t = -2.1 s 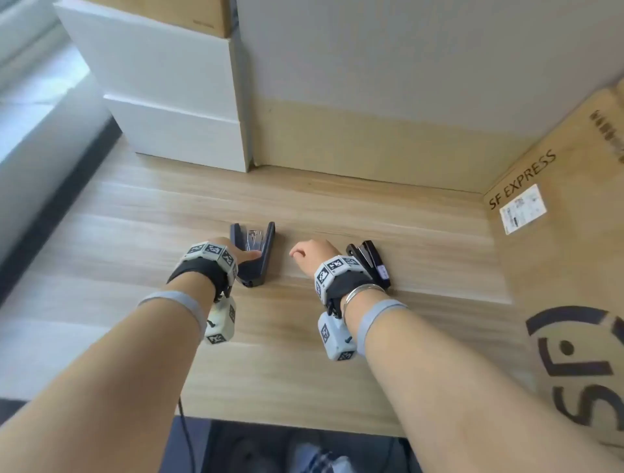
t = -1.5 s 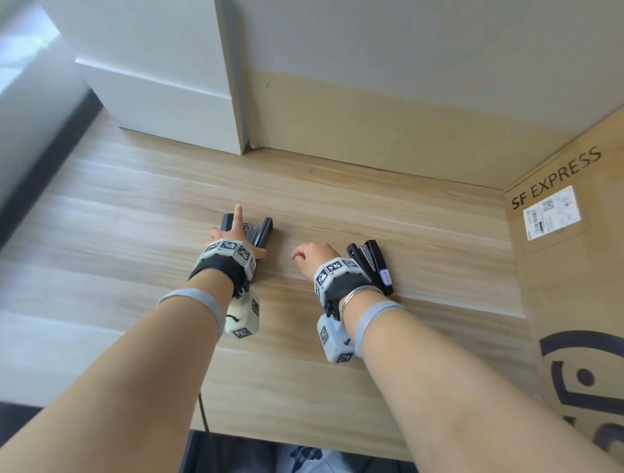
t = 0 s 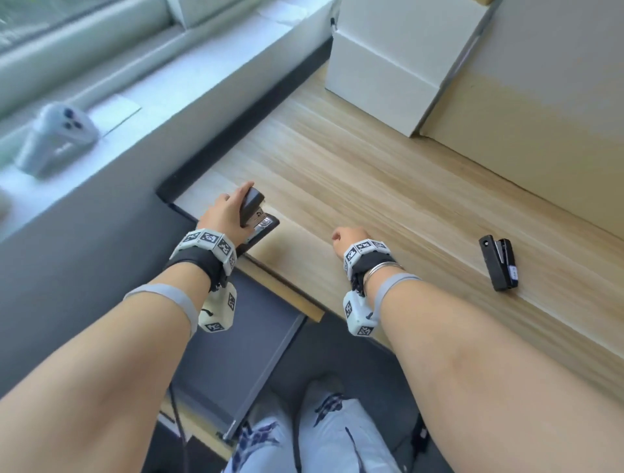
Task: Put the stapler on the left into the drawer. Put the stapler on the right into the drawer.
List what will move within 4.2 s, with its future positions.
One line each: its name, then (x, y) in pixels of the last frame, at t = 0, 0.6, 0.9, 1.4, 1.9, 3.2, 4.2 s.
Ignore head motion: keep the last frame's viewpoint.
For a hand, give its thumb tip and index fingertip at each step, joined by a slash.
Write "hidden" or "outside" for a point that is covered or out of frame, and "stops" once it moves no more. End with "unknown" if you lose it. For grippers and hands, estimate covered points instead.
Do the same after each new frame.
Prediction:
dark gray stapler: (253, 219) (189, 293) (209, 299) (217, 295) (219, 296) hidden hidden
slim black stapler: (499, 262) (499, 262) (499, 262) (499, 262) (499, 262) (507, 262) (445, 245)
left hand: (251, 227)/(251, 181) (191, 302)/(176, 294) (208, 308)/(197, 299) (214, 304)/(205, 293) (219, 308)/(208, 294) (367, 235)/(366, 233) (368, 231)/(363, 229)
right hand: (340, 242)/(334, 241) (307, 248)/(310, 226) (308, 244)/(310, 220) (307, 247)/(310, 222) (307, 247)/(309, 222) (473, 259)/(476, 241) (442, 260)/(466, 245)

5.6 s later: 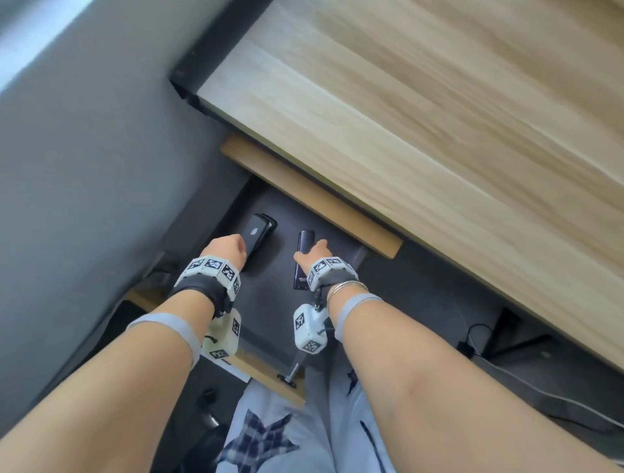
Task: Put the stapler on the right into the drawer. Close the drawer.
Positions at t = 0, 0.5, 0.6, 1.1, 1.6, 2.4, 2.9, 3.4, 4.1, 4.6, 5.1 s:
gray drawer with wooden front: (268, 288) (268, 288) (268, 288) (268, 288) (268, 288) (258, 279) (274, 257) (291, 233) (301, 212) (302, 208) (308, 206)
left hand: (235, 250)/(241, 251) (235, 247)/(243, 248) (236, 248)/(244, 249) (237, 255)/(243, 256) (231, 259)/(236, 258) (214, 365)/(214, 363) (247, 312)/(240, 325) (291, 233)/(276, 261) (322, 203)/(306, 218) (318, 205)/(306, 212) (321, 201)/(313, 214)
right hand: (300, 254)/(318, 249) (289, 258)/(308, 254) (289, 257)/(308, 254) (311, 245)/(315, 247) (360, 185)/(348, 190) (437, 175)/(439, 139) (437, 176)/(440, 138) (435, 176)/(440, 139) (432, 178)/(437, 140) stops

